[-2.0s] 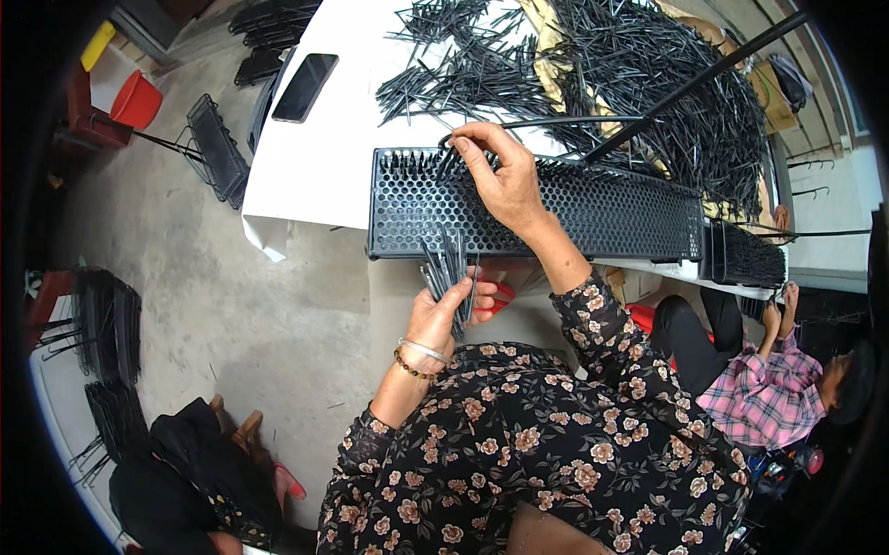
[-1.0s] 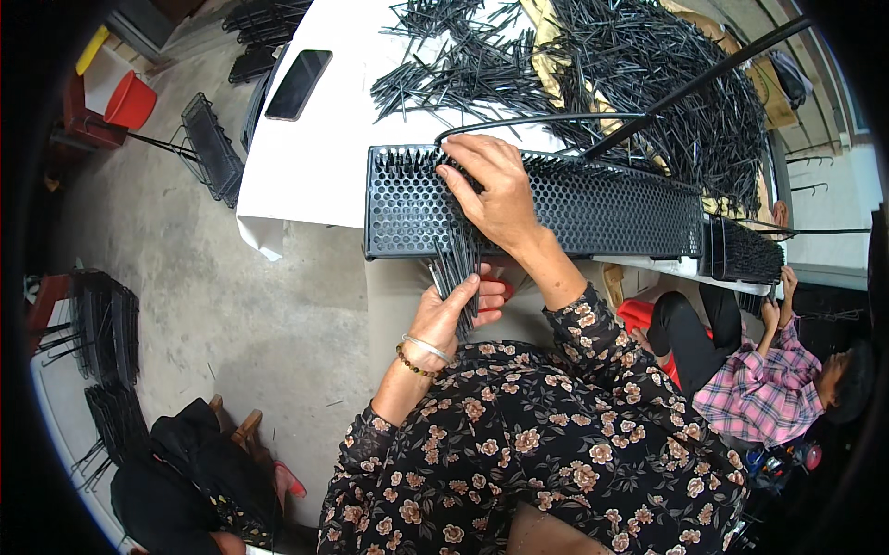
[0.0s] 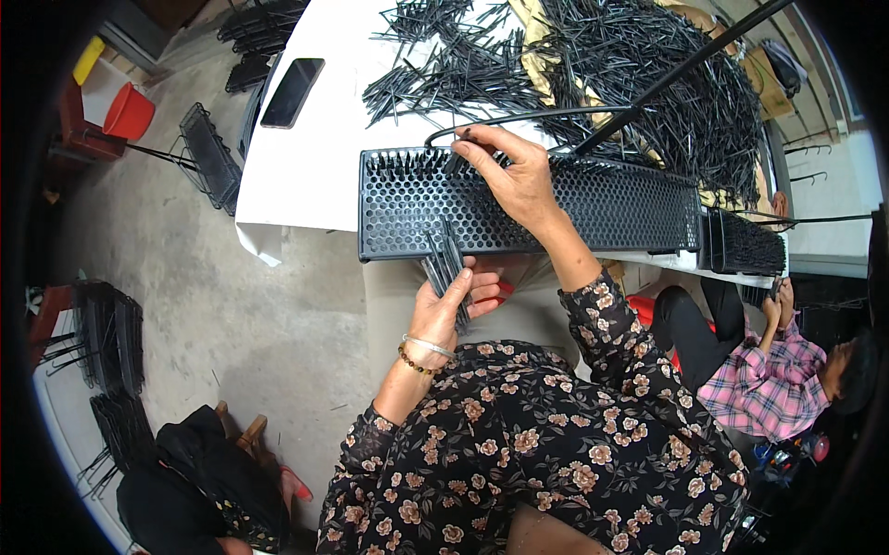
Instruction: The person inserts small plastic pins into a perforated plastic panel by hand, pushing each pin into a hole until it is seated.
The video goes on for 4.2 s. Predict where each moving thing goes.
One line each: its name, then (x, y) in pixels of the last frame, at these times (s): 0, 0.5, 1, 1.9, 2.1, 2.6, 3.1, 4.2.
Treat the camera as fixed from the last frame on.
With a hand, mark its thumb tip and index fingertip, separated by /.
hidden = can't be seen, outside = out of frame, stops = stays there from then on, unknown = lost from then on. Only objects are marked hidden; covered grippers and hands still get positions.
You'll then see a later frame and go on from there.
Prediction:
right hand: (462, 150)/(464, 135) (471, 148)/(471, 135) (469, 227)/(467, 213) (445, 170)/(445, 154) (462, 209)/(462, 193) (476, 159)/(477, 145) (471, 146)/(473, 135) (465, 170)/(466, 159)

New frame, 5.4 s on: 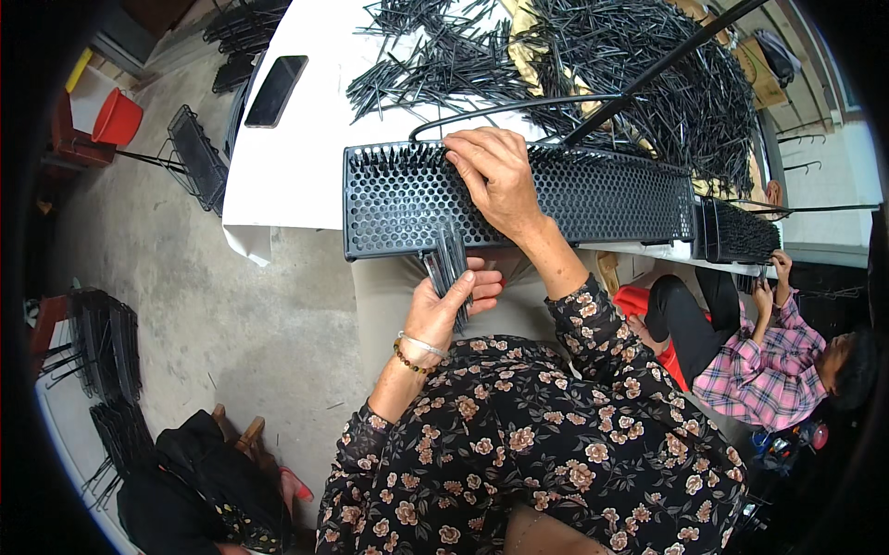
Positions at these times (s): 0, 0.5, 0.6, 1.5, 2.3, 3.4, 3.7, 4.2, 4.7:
left hand: (469, 270)/(478, 259) (472, 269)/(481, 258) (474, 270)/(485, 258) (474, 267)/(484, 257) (456, 255)/(476, 256) unknown
right hand: (453, 158)/(451, 144) (475, 202)/(471, 191) (468, 227)/(467, 218) (486, 237)/(485, 233) (476, 152)/(474, 138) (475, 163)/(475, 149) (472, 164)/(472, 150) (471, 167)/(467, 154) (481, 213)/(476, 209)

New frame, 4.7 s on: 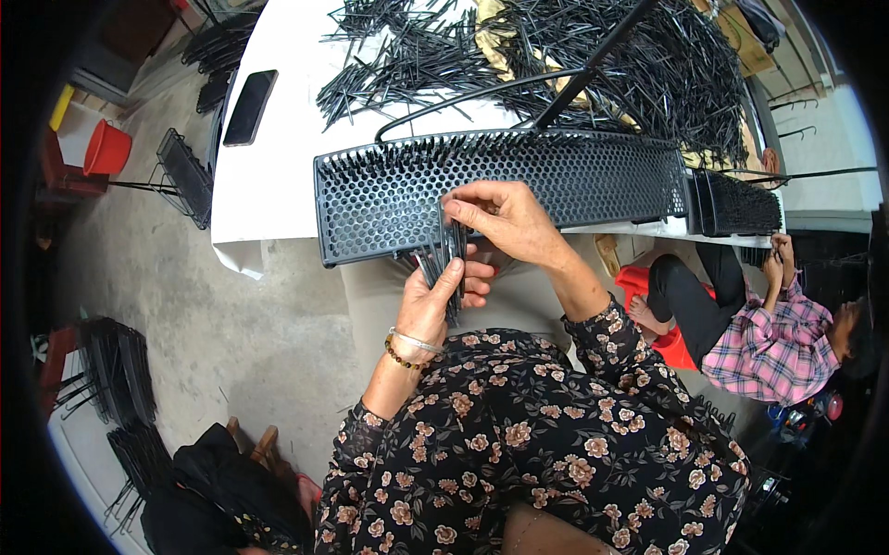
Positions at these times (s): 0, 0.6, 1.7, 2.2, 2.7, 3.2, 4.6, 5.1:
bundle of black plastic pins: (443, 265) (443, 267) (443, 268) (443, 267) (446, 267) (462, 265) (468, 264) (473, 264)
left hand: (454, 258)/(471, 248) (458, 257)/(470, 250) (454, 255)/(472, 250) (454, 257)/(472, 252) (459, 257)/(477, 248) (475, 257)/(492, 250) (486, 252)/(496, 245) (489, 254)/(499, 248)
right hand: (453, 205)/(450, 202) (489, 137)/(486, 142) (462, 136)/(471, 131) (457, 151)/(460, 137) (484, 160)/(482, 147) (509, 192)/(501, 189) (524, 172)/(515, 163) (513, 137)/(516, 127)

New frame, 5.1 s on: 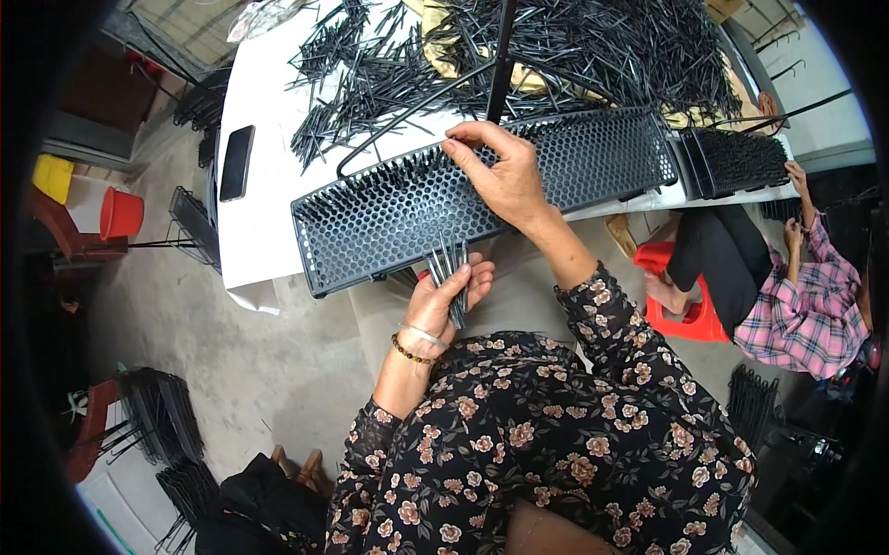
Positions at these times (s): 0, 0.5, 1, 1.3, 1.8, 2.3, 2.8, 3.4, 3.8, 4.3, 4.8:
bundle of black plastic pins: (450, 275) (443, 266) (444, 260) (459, 258) (457, 262) (457, 266) (455, 263) (475, 255) (483, 254) (461, 260) (462, 261)
left hand: (462, 263)/(476, 255) (458, 261)/(476, 258) (458, 255)/(475, 252) (473, 253)/(492, 254) (473, 253)/(488, 250) (466, 258)/(488, 250) (466, 255)/(488, 250) (483, 249)/(505, 247) (497, 256)/(513, 255) (471, 251)/(493, 246) (467, 251)/(489, 248)
right hand: (453, 146)/(455, 135) (433, 165)/(438, 156) (474, 190)/(473, 181) (474, 227)/(470, 218) (493, 149)/(486, 135) (447, 161)/(441, 147) (470, 168)/(466, 153) (494, 224)/(490, 207) (499, 221)/(492, 213) (504, 174)/(497, 168) (472, 146)/(465, 136)

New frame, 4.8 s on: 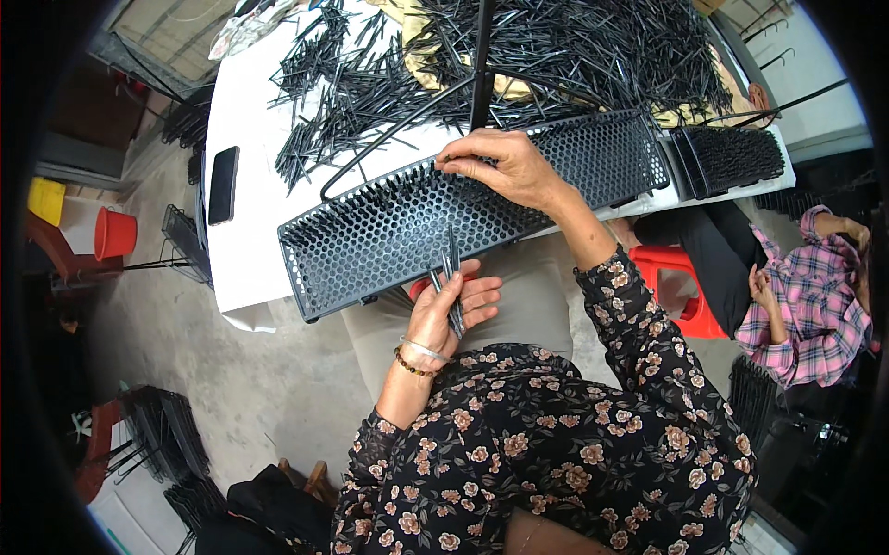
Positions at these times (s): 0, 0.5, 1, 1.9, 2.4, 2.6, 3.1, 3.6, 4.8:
bundle of black plastic pins: (450, 282) (450, 283) (451, 284) (468, 284) (475, 277) (472, 279) (476, 266) (490, 266) (477, 273)
left hand: (455, 272)/(478, 266) (454, 273)/(477, 269) (457, 274)/(478, 272) (481, 277)/(497, 269) (486, 261)/(503, 258) (483, 264)/(500, 260) (486, 254)/(504, 248) (499, 264)/(513, 257) (484, 269)/(501, 264)
right hand: (453, 166)/(446, 155) (454, 175)/(449, 160) (445, 183)/(441, 171) (492, 211)/(481, 202) (483, 144)/(482, 130) (469, 159)/(469, 148) (497, 203)/(493, 192) (508, 213)/(499, 214) (484, 157)/(484, 146)

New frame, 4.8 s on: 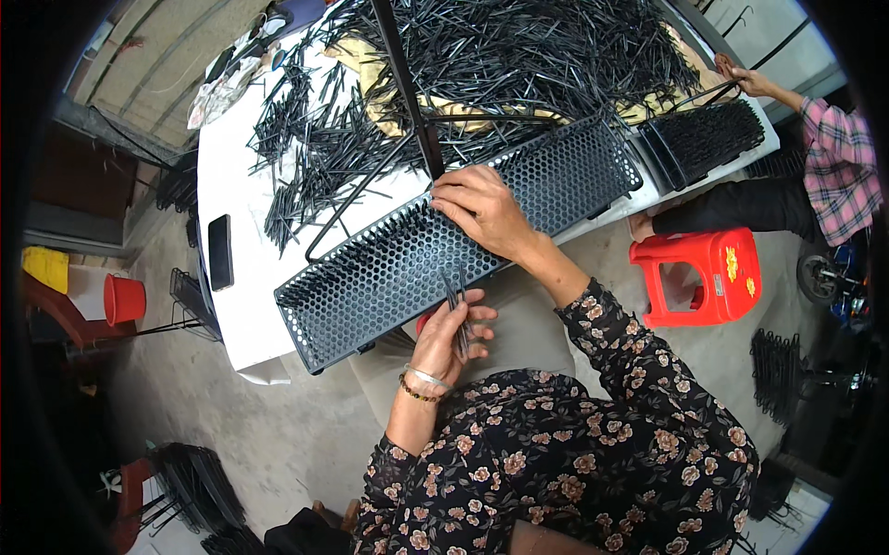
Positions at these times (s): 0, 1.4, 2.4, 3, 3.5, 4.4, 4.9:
bundle of black plastic pins: (457, 309) (469, 311) (465, 317) (482, 277) hidden hidden hidden
left hand: (462, 305)/(480, 296) (470, 309)/(484, 303) (468, 305)/(485, 297) (481, 315)/(486, 297) (293, 360)/(279, 347) (294, 334)/(297, 330) (293, 331)/(292, 326)
right hand: (443, 202)/(442, 191) (479, 185)/(477, 173) (454, 198)/(450, 183) (485, 248)/(478, 248) (479, 168)/(478, 160) (472, 184)/(472, 173) (498, 176)/(499, 165)

